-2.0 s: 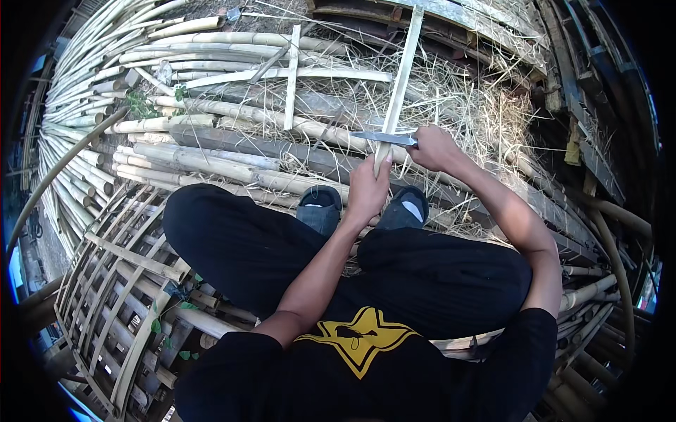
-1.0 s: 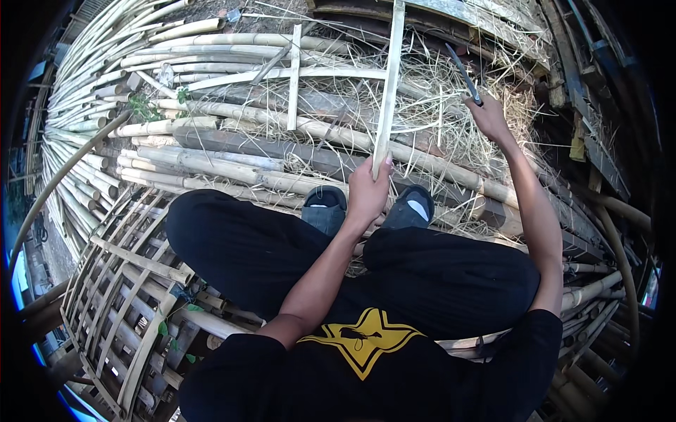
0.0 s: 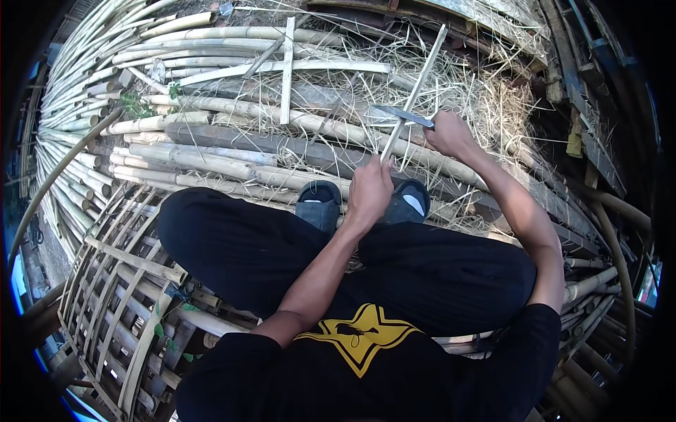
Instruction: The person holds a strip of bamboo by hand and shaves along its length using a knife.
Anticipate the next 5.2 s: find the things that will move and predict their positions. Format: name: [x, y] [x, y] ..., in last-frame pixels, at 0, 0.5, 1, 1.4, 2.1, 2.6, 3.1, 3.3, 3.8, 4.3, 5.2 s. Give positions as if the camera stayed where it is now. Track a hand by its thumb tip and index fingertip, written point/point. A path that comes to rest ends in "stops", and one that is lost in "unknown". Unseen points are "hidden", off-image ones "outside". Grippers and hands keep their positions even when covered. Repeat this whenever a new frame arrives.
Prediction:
flat bamboo strip: [410, 102] [407, 111] [410, 119] [407, 123] [411, 122] [398, 126] [415, 129] [411, 129] [385, 119] [387, 111] [389, 106]
knife with dark handle: [412, 117] [397, 134] [406, 127] [394, 150] [423, 107] [503, 110] [441, 100] [429, 105] [384, 159] [385, 158] [389, 147]
left hand: [388, 161]/[381, 171] [387, 164]/[379, 173] [391, 169]/[380, 178] [388, 171]/[379, 177] [392, 167]/[382, 175] [391, 179]/[384, 190] [403, 183]/[393, 194] [397, 178]/[381, 191] [377, 167]/[367, 177] [375, 169]/[368, 175] [376, 166]/[368, 171]
right hand: [428, 128]/[439, 132] [419, 136]/[427, 132] [423, 143]/[432, 145] [417, 153]/[425, 150] [444, 113]/[450, 112] [504, 124]/[510, 131] [424, 103]/[430, 122] [419, 111]/[429, 130] [398, 163]/[405, 167] [402, 165]/[410, 167] [406, 149]/[417, 144]

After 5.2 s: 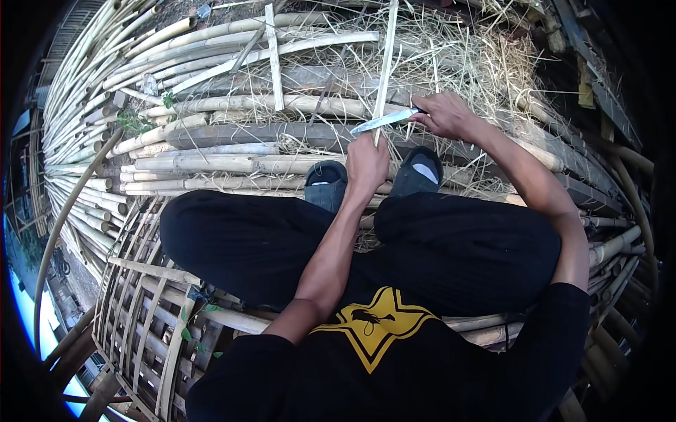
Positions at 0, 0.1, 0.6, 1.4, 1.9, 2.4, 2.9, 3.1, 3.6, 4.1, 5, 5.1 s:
flat bamboo strip: [386, 74] [381, 83] [390, 77] [388, 78] [394, 76] [399, 84] [397, 77] [398, 81] [399, 75] [395, 81] [416, 119] [417, 123]
knife with dark handle: [393, 117] [436, 56] [400, 90] [394, 105] [429, 64] [392, 124] [401, 104] [409, 101] [435, 57] [409, 82] [459, 65] [476, 62]
left hand: [382, 139]/[375, 144] [381, 143]/[375, 151] [387, 138]/[380, 151] [384, 143]/[378, 151] [392, 140]/[383, 152] [385, 147]/[374, 152] [384, 143]/[375, 144] [386, 145]/[378, 147] [394, 142]/[386, 157] [393, 138]/[381, 153] [412, 159]/[400, 171] [409, 159]/[398, 171]
right hand: [411, 117]/[423, 110] [446, 62]/[455, 73] [423, 101]/[431, 105] [413, 109]/[422, 104] [449, 83]/[456, 94] [413, 133]/[421, 129] [419, 107]/[430, 98] [423, 103]/[437, 95] [446, 74]/[450, 88] [428, 95]/[438, 107] [472, 72]/[485, 73] [486, 66]/[498, 70]

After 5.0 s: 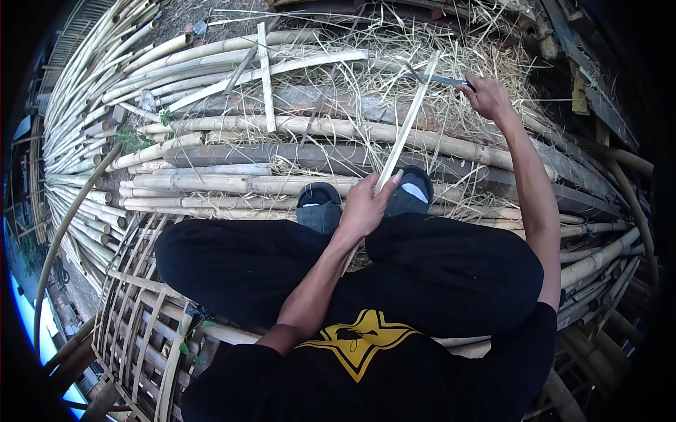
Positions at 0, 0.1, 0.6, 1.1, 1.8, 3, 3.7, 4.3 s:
flat bamboo strip: [401, 140] [402, 145] [384, 140] [393, 136] [391, 139] [374, 129] stops
knife with dark handle: [446, 81] [464, 77] [431, 79] [437, 64] [437, 72] [555, 54] [382, 121] [373, 167]
left hand: [397, 182]/[387, 193] [394, 182]/[385, 193] [380, 174]/[371, 191] [391, 174]/[379, 192] [385, 180]/[376, 196] [368, 177]/[363, 193] [383, 170]/[377, 166] [382, 180]/[372, 182]
right hand: [459, 88]/[473, 87] [473, 81]/[486, 84] [435, 94]/[448, 103] [444, 75]/[458, 83] [445, 77]/[452, 97] [553, 66]/[559, 76] [397, 144]/[403, 150] [391, 176]/[400, 171]

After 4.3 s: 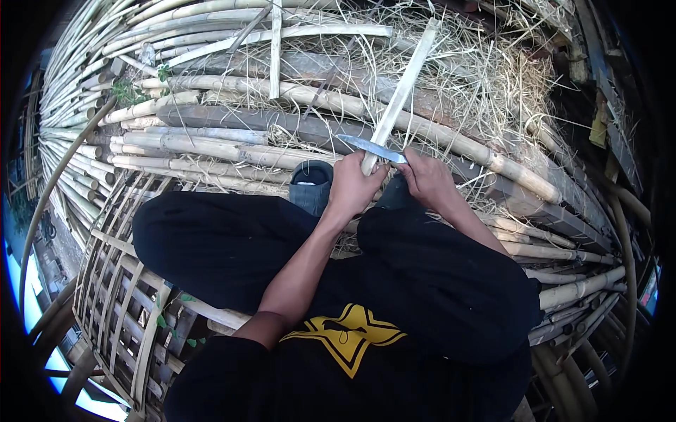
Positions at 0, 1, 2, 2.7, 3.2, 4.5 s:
flat bamboo strip: [392, 114] [379, 108] [393, 121] [384, 129] [382, 131] [375, 127]
knife with dark handle: [380, 151] [580, 73] [378, 152] [434, 48] [433, 52] [516, 18]
left hand: [388, 167]/[376, 167] [369, 171]/[360, 169] [384, 162]/[378, 164] [381, 165]/[373, 174] [377, 170]/[370, 181] [367, 166]/[360, 183]
right hand: [398, 164]/[408, 161] [571, 86]/[562, 100] [400, 156]/[412, 152] [451, 59]/[463, 59] [440, 65]/[453, 93] [527, 37]/[527, 49]

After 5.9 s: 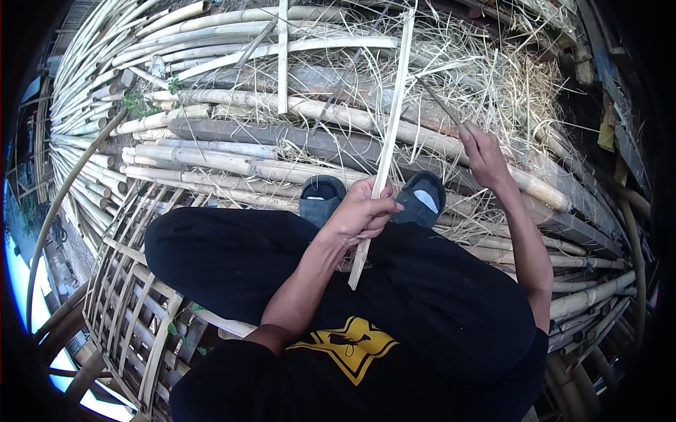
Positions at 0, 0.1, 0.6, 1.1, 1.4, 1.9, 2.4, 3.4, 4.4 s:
flat bamboo strip: [389, 148] [390, 149] [389, 147] [408, 146] [413, 152] [411, 157] [383, 146] [378, 143] [389, 145]
knife with dark handle: [448, 110] [415, 152] [392, 167] [476, 77] [465, 99] [483, 60] [413, 124] [403, 124] [422, 100]
left hand: [398, 207]/[384, 197] [399, 206]/[385, 196] [398, 214]/[383, 200] [405, 216]/[389, 207] [407, 219]/[393, 210] [400, 222]/[385, 214] [401, 187]/[384, 192] [384, 194]/[375, 189] [383, 212]/[373, 210]
right hand: [466, 124]/[467, 134] [435, 166]/[441, 164] [414, 179]/[424, 171] [478, 98]/[476, 115] [470, 116]/[455, 141] [499, 75]/[510, 81] [432, 146]/[440, 156] [422, 134]/[434, 128] [447, 106]/[463, 103]

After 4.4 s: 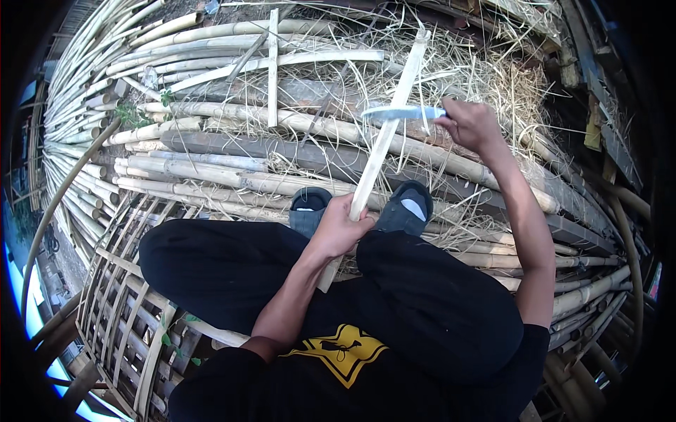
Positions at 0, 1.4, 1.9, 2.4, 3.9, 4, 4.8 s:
knife with dark handle: [410, 112] [383, 162] [438, 91] [436, 54] [382, 160] [376, 168] [371, 169]
left hand: [372, 221]/[363, 219] [367, 199]/[360, 198] [371, 214]/[362, 213] [374, 215]/[366, 214] [370, 192]/[366, 183] [368, 191]/[363, 185] [362, 181]/[356, 188]
right hand: [435, 117]/[450, 114] [402, 161]/[419, 150] [438, 110]/[441, 129] [456, 64]/[469, 73] [401, 177]/[412, 178] [396, 183]/[407, 183] [388, 173]/[404, 166]

